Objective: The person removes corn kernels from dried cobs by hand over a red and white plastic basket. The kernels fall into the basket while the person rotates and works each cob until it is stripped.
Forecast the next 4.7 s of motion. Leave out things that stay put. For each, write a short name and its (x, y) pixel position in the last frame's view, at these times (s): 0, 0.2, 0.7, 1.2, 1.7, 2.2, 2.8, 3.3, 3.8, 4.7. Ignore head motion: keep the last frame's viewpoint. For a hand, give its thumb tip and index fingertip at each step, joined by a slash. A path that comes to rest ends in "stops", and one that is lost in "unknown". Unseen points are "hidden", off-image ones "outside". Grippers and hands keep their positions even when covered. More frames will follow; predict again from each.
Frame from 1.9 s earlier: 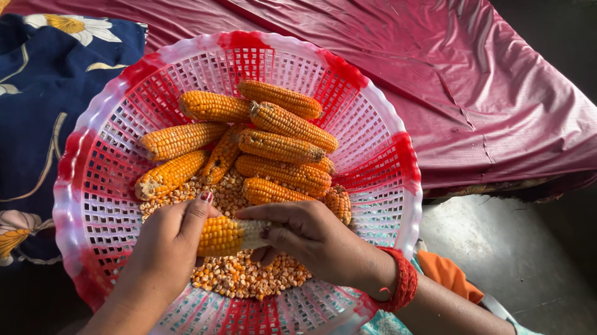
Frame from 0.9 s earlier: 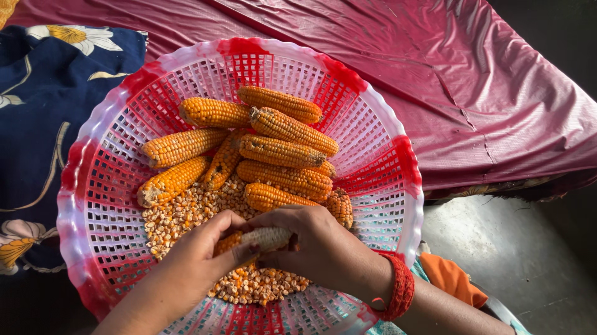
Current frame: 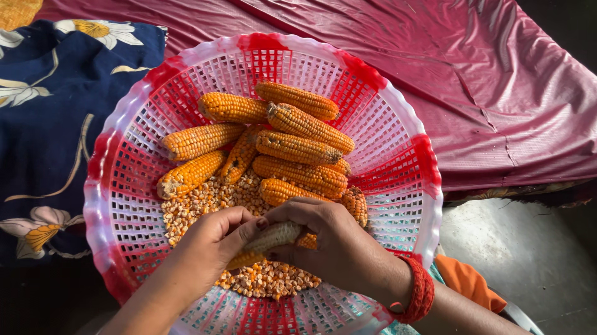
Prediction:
partly shelled corn cob: (263, 243) (264, 233) (266, 233) (266, 221) (264, 235) (266, 234) (270, 236) (271, 236) (269, 244) (259, 259)
left hand: (260, 227)/(265, 239) (246, 212)/(260, 217) (255, 226)/(269, 221) (247, 222)/(268, 212) (254, 219)/(261, 230) (260, 224)/(267, 230) (265, 230)/(267, 222) (265, 232)/(270, 232) (258, 223)/(259, 232) (254, 279)/(265, 232)
right hand: (273, 259)/(264, 224) (276, 242)/(269, 212) (278, 245)/(266, 217) (287, 228)/(273, 196) (274, 246)/(267, 218) (278, 242)/(268, 216) (278, 236)/(270, 220) (277, 231)/(271, 221) (274, 243)/(266, 227) (277, 252)/(270, 245)

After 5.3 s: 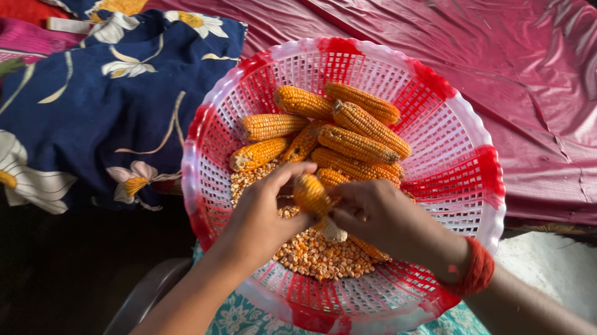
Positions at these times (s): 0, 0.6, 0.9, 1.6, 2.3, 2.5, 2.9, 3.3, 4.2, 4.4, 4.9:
partly shelled corn cob: (319, 206) (303, 184) (305, 178) (296, 152) (302, 163) (303, 166) (303, 166) (303, 164) (303, 164) (302, 163) (306, 159)
left hand: (313, 218)/(313, 169) (305, 154)/(301, 146) (308, 150)/(305, 142) (290, 115)/(296, 115) (304, 126)/(305, 121) (309, 130)/(307, 123) (308, 131)/(305, 124) (297, 125)/(307, 124) (300, 127)/(307, 127) (295, 124)/(303, 125) (297, 125)/(307, 118)
right hand: (334, 216)/(323, 199) (308, 169)/(307, 183) (310, 164)/(308, 176) (308, 134)/(301, 140) (313, 134)/(307, 150) (310, 137)/(303, 150) (312, 135)/(303, 152) (308, 142)/(300, 150) (311, 141)/(303, 153) stops

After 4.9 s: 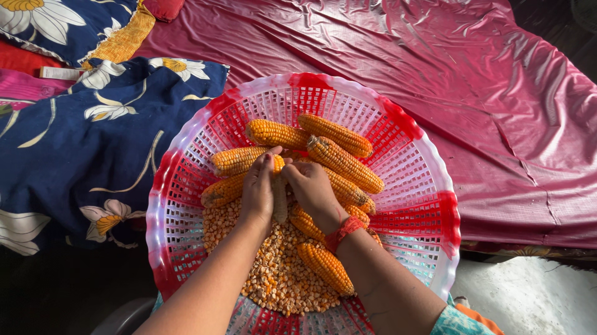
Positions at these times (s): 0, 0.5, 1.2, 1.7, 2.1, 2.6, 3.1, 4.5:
partly shelled corn cob: (279, 189) (279, 190) (279, 189) (276, 188) (275, 188) (272, 190) (269, 190) (272, 199)
left hand: (268, 156)/(280, 148) (266, 161)/(280, 152) (265, 155)/(279, 148) (254, 157)/(278, 158) (248, 158)/(274, 157) (248, 156)/(265, 166) (245, 157)/(266, 165) (250, 159)/(264, 172)
right hand: (284, 168)/(281, 182) (277, 173)/(283, 180) (286, 163)/(278, 175) (281, 164)/(269, 171) (276, 170)/(265, 168) (273, 181)/(261, 166) (273, 177)/(258, 165) (273, 179)/(265, 170)

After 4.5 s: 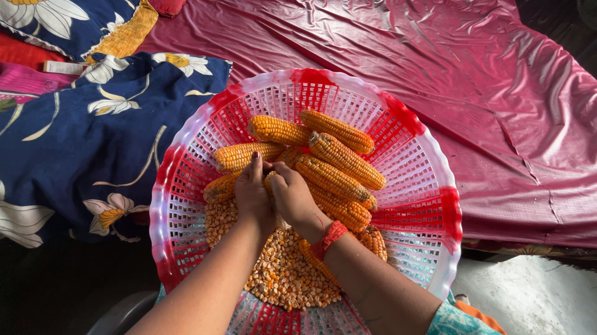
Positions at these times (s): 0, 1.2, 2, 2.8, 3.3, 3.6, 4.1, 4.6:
partly shelled corn cob: (274, 195) (283, 187) (288, 193) (283, 191) (279, 190) (282, 197) (275, 189) (282, 190)
left hand: (252, 156)/(267, 169) (267, 155)/(288, 157) (278, 161)/(291, 148) (273, 157)/(278, 148) (269, 159)/(279, 151) (276, 167)/(283, 155) (268, 160)/(276, 152) (270, 164)/(283, 152)
right hand: (275, 175)/(268, 166) (281, 165)/(283, 161) (282, 172)/(279, 161) (282, 169)/(274, 158) (278, 171)/(273, 161) (285, 171)/(275, 163) (279, 177)/(275, 158) (282, 163)/(274, 154)

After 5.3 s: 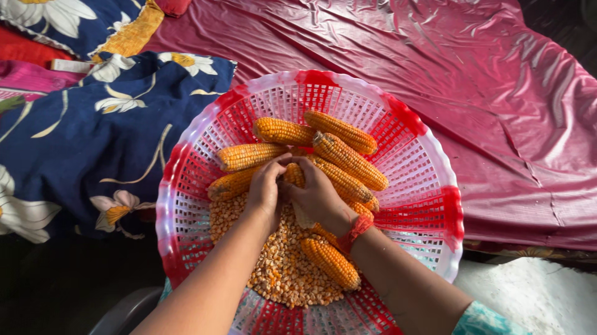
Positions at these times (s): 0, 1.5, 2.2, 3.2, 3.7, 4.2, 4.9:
partly shelled corn cob: (298, 195) (299, 199) (307, 195) (313, 198) stops
left hand: (281, 169)/(291, 155) (291, 160)/(301, 160) (291, 158)/(300, 163) (292, 157)/(302, 162) (290, 155)/(306, 161) (281, 152)/(306, 161) (280, 152)/(306, 163)
right hand: (278, 185)/(285, 162) (286, 178)/(286, 164) (289, 184)/(291, 165) (293, 175)/(291, 166) stops

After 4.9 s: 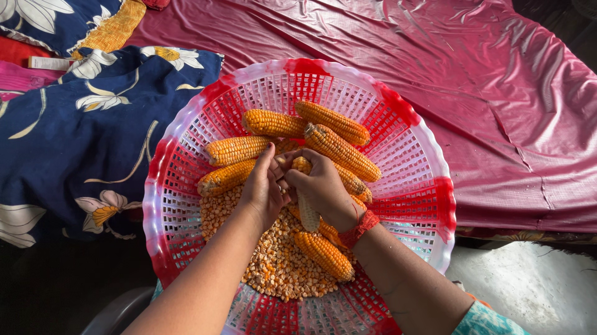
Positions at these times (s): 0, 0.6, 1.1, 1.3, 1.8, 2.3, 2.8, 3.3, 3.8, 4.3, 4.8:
right hand: (285, 170)/(283, 160) (289, 166)/(283, 164) (293, 165)/(284, 167) (291, 158)/(281, 166) (296, 161)/(287, 159) (286, 167)/(284, 164) (284, 168)/(282, 164) (287, 161)/(278, 166) (291, 163)/(278, 158) (279, 175)/(277, 165) (278, 189)/(272, 163)

